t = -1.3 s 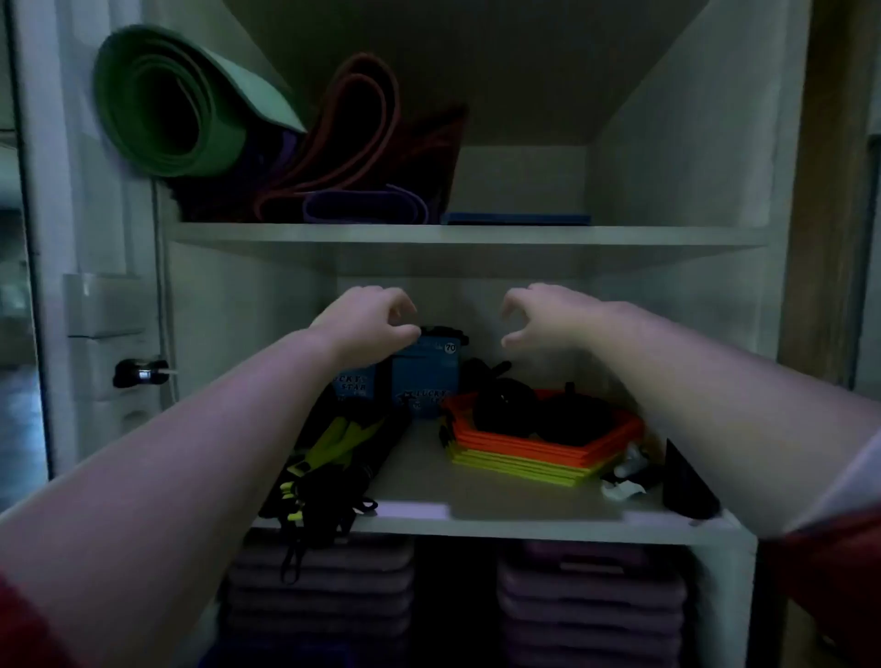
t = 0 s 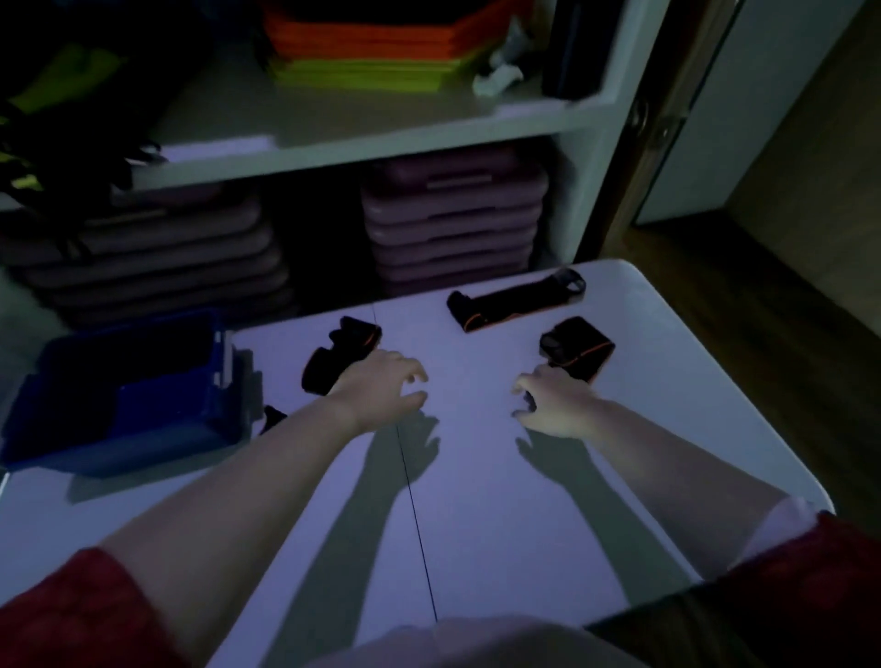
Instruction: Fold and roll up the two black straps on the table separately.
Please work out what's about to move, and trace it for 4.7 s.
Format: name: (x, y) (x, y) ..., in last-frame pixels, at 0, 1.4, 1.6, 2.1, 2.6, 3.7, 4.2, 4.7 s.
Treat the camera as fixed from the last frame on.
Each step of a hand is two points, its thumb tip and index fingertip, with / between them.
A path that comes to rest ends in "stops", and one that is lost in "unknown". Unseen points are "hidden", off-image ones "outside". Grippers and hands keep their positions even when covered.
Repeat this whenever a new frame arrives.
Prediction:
black strap with orange trim: (577, 347) (482, 433) (473, 433) (481, 436) (508, 425) (493, 439) stops
black strap with orange trim: (516, 300) (516, 300) (516, 300) (516, 300) (516, 300) (505, 318) (483, 348) (493, 429)
left hand: (427, 391)/(426, 375) (422, 475)/(422, 442) (412, 474)/(410, 443) (424, 471)/(427, 439) (440, 442)/(431, 428) (450, 310)/(438, 312) (401, 354)/(391, 336) (410, 462)/(395, 432)
right hand: (516, 413)/(516, 392) (573, 408)/(597, 364) (579, 401)/(601, 367) (554, 408)/(539, 390) (550, 373)/(558, 359) (551, 294)/(570, 276) (554, 318)/(554, 319) (573, 390)/(575, 385)

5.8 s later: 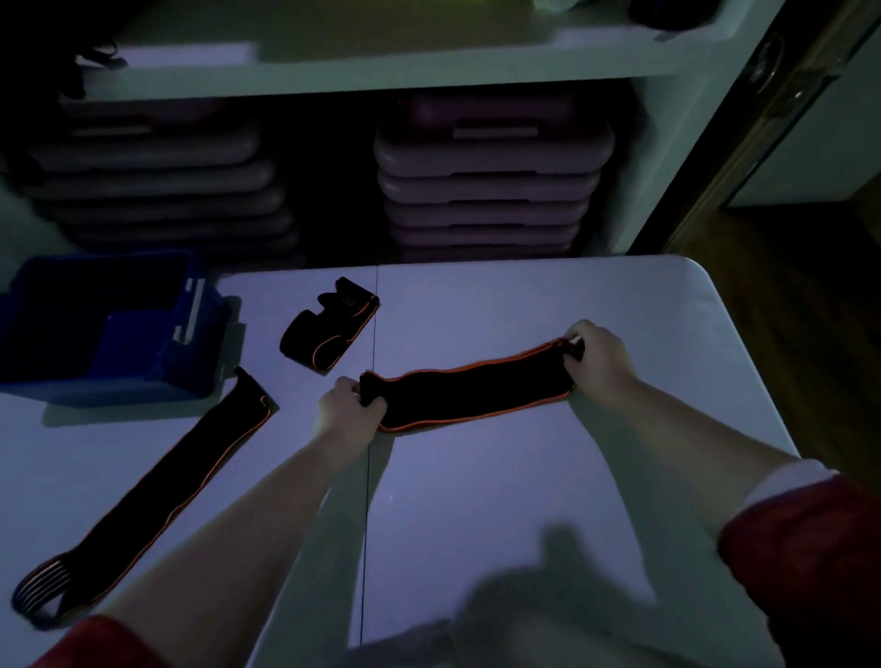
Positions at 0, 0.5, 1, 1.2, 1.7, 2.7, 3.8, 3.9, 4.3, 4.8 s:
black strap with orange trim: (471, 391) (513, 374) (497, 411) (481, 430) (468, 432) (476, 433) (480, 419) (486, 420) (478, 411) (476, 400)
black strap with orange trim: (471, 386) (513, 370) (499, 416) (482, 437) (468, 442) (475, 440) (479, 420) (485, 419) (478, 409) (476, 401)
left hand: (379, 400)/(361, 393) (475, 434)/(440, 415) (496, 559)/(498, 530) (463, 579)/(468, 516) (430, 557)/(441, 539) (453, 557)/(463, 504) (452, 477)/(445, 468) (460, 471)/(457, 434) (449, 466)/(454, 428) (460, 430)/(456, 407)
right hand: (571, 359)/(568, 343) (541, 356)/(543, 338) (508, 490)/(520, 447) (521, 536)/(511, 488) (482, 567)/(475, 514) (490, 521)/(492, 516) (487, 487)/(489, 456) (489, 470)/(492, 446) (489, 445)/(487, 430) (488, 444)/(494, 414)

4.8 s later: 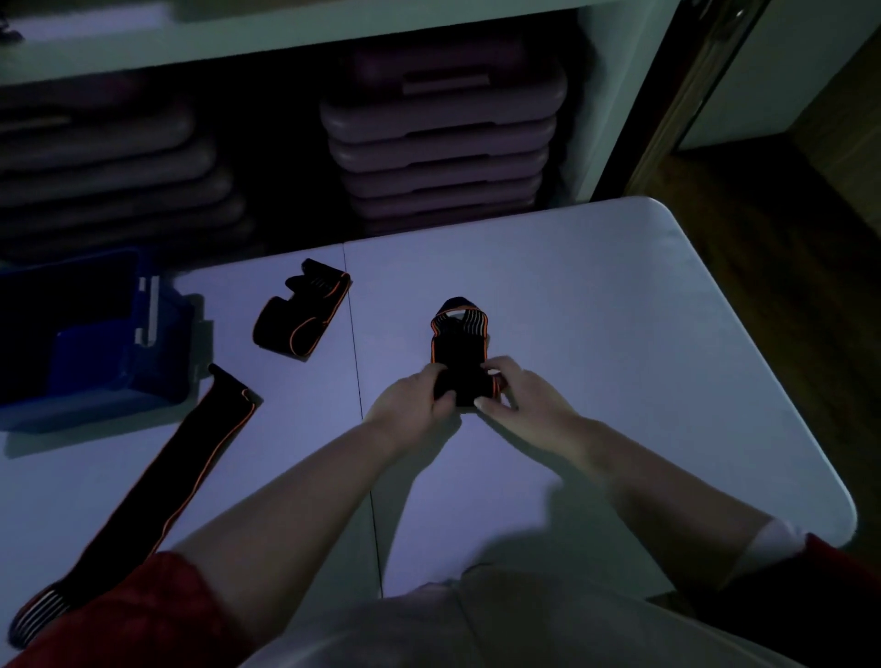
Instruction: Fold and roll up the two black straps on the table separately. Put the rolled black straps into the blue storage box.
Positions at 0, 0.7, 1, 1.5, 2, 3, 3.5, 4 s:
black strap with orange trim: (463, 361) (466, 361) (448, 386) (291, 423) (16, 473) (26, 477) stops
black strap with orange trim: (463, 361) (466, 361) (448, 386) (291, 423) (16, 473) (26, 477) stops
black strap with orange trim: (149, 500) (149, 500) (149, 500) (149, 500) (149, 500) (149, 500) (191, 493) (381, 452)
left hand: (451, 391)/(443, 370) (448, 390)/(451, 352) (435, 400)/(432, 381) (255, 434)/(242, 403) outside outside (98, 580)/(88, 554) (303, 450)/(297, 425)
right hand: (480, 400)/(482, 371) (471, 401)/(477, 354) (458, 404)/(462, 382) (280, 429)/(285, 400) outside (102, 433)/(105, 419) (276, 416)/(279, 401) (482, 445)/(493, 404)

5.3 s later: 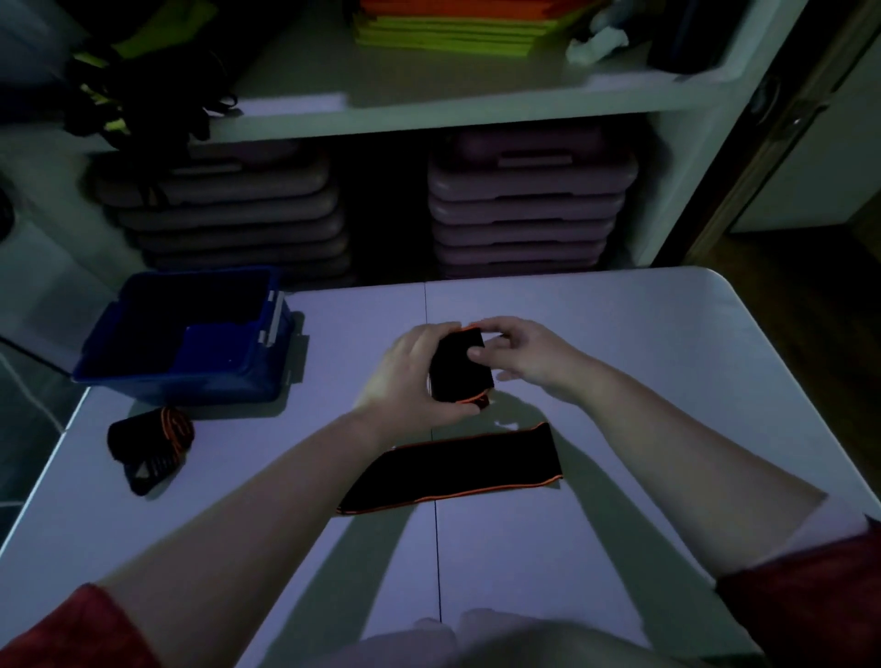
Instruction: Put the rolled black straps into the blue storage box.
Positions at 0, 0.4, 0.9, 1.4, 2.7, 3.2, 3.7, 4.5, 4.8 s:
black strap with orange trim: (452, 468) (452, 468) (452, 468) (452, 468) (446, 482) (474, 445) (492, 378) (446, 414) (443, 422)
black strap with orange trim: (460, 366) (459, 352) (461, 460) (440, 491) (446, 464) (469, 441) (485, 397) (440, 402) (437, 403)
left hand: (476, 408)/(455, 328) (412, 378)/(410, 374) (379, 497)/(381, 494) (408, 519)/(391, 470) (386, 533)/(361, 464) (383, 475)/(385, 422) (459, 353)/(457, 328) (453, 523)/(448, 462) (457, 528)/(435, 470)
right hand: (469, 349)/(466, 334) (539, 306)/(537, 295) (543, 460)/(535, 453) (516, 534)/(509, 458) (529, 437)/(541, 414) (565, 436)/(562, 410) (546, 433)/(550, 442) (505, 509)/(484, 473) (492, 487)/(477, 469)

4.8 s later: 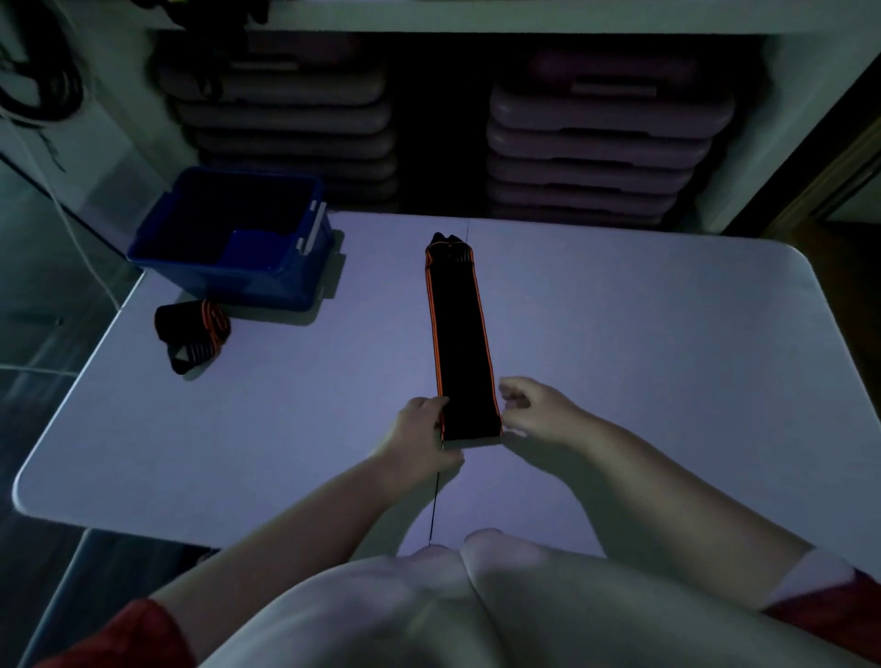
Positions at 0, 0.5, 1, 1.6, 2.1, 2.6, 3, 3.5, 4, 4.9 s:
black strap with orange trim: (461, 340) (455, 339) (454, 336) (448, 329) (443, 320) (425, 323) (415, 322) (429, 329) (434, 332) (424, 325)
black strap with orange trim: (461, 337) (456, 337) (458, 340) (453, 336) (448, 330) (429, 332) (427, 332) (437, 339) (440, 340) (429, 332)
left hand: (460, 455)/(449, 399) (448, 437)/(452, 419) (454, 440)/(458, 397) (447, 410)/(439, 365) (445, 401)/(432, 349) (442, 397)/(431, 367) (423, 373)/(414, 379) (427, 382)/(423, 376) (441, 405)/(426, 363) (420, 349)/(408, 363)
right hand: (502, 423)/(489, 404) (487, 435)/(476, 415) (484, 406)/(478, 395) (480, 382)/(472, 368) (478, 393)/(461, 362) (466, 391)/(457, 366) (446, 353)/(450, 340) (446, 400)/(451, 361) (458, 381)/(455, 344) (447, 332)/(450, 316)

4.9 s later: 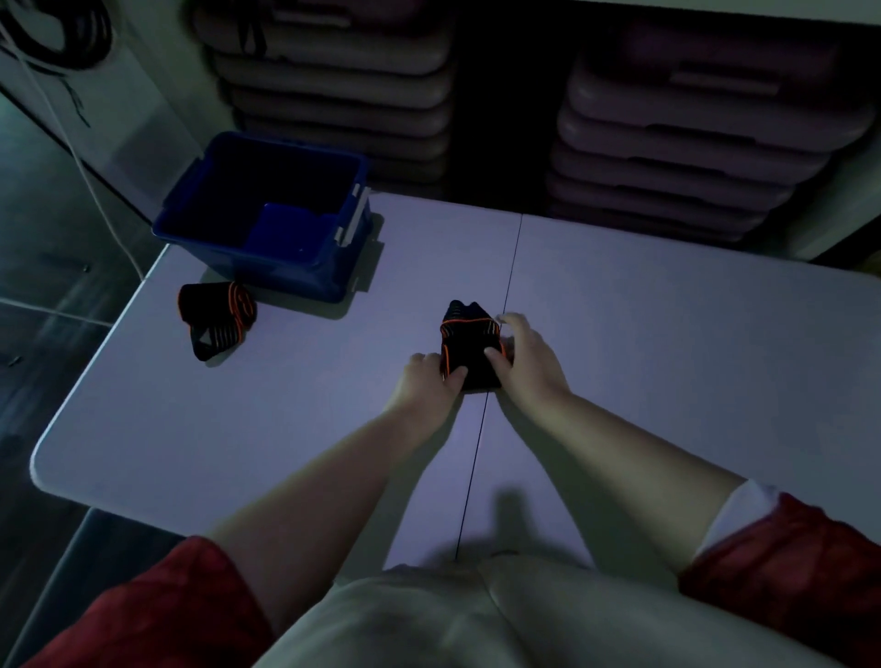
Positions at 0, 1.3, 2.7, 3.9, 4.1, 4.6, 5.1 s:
black strap with orange trim: (218, 315) (218, 315) (218, 315) (218, 315) (205, 319) (189, 296) (286, 223)
black strap with orange trim: (218, 315) (218, 315) (218, 315) (218, 315) (205, 319) (189, 296) (286, 223)
black strap with orange trim: (472, 348) (294, 342) (246, 217) (221, 196) stops
black strap with orange trim: (472, 348) (294, 342) (246, 217) (221, 196) stops
left hand: (459, 365)/(444, 376) (294, 343)/(293, 317) (192, 175)/(194, 151) (185, 183)/(189, 168) (183, 183)/(191, 171) (183, 185)/(184, 171) (175, 183)/(181, 171)
right hand: (491, 349)/(495, 330) (322, 350)/(313, 338) (271, 212)/(251, 196) (176, 296)/(180, 282) (199, 333)/(190, 278) (158, 301)/(174, 251) (256, 230)/(297, 213)

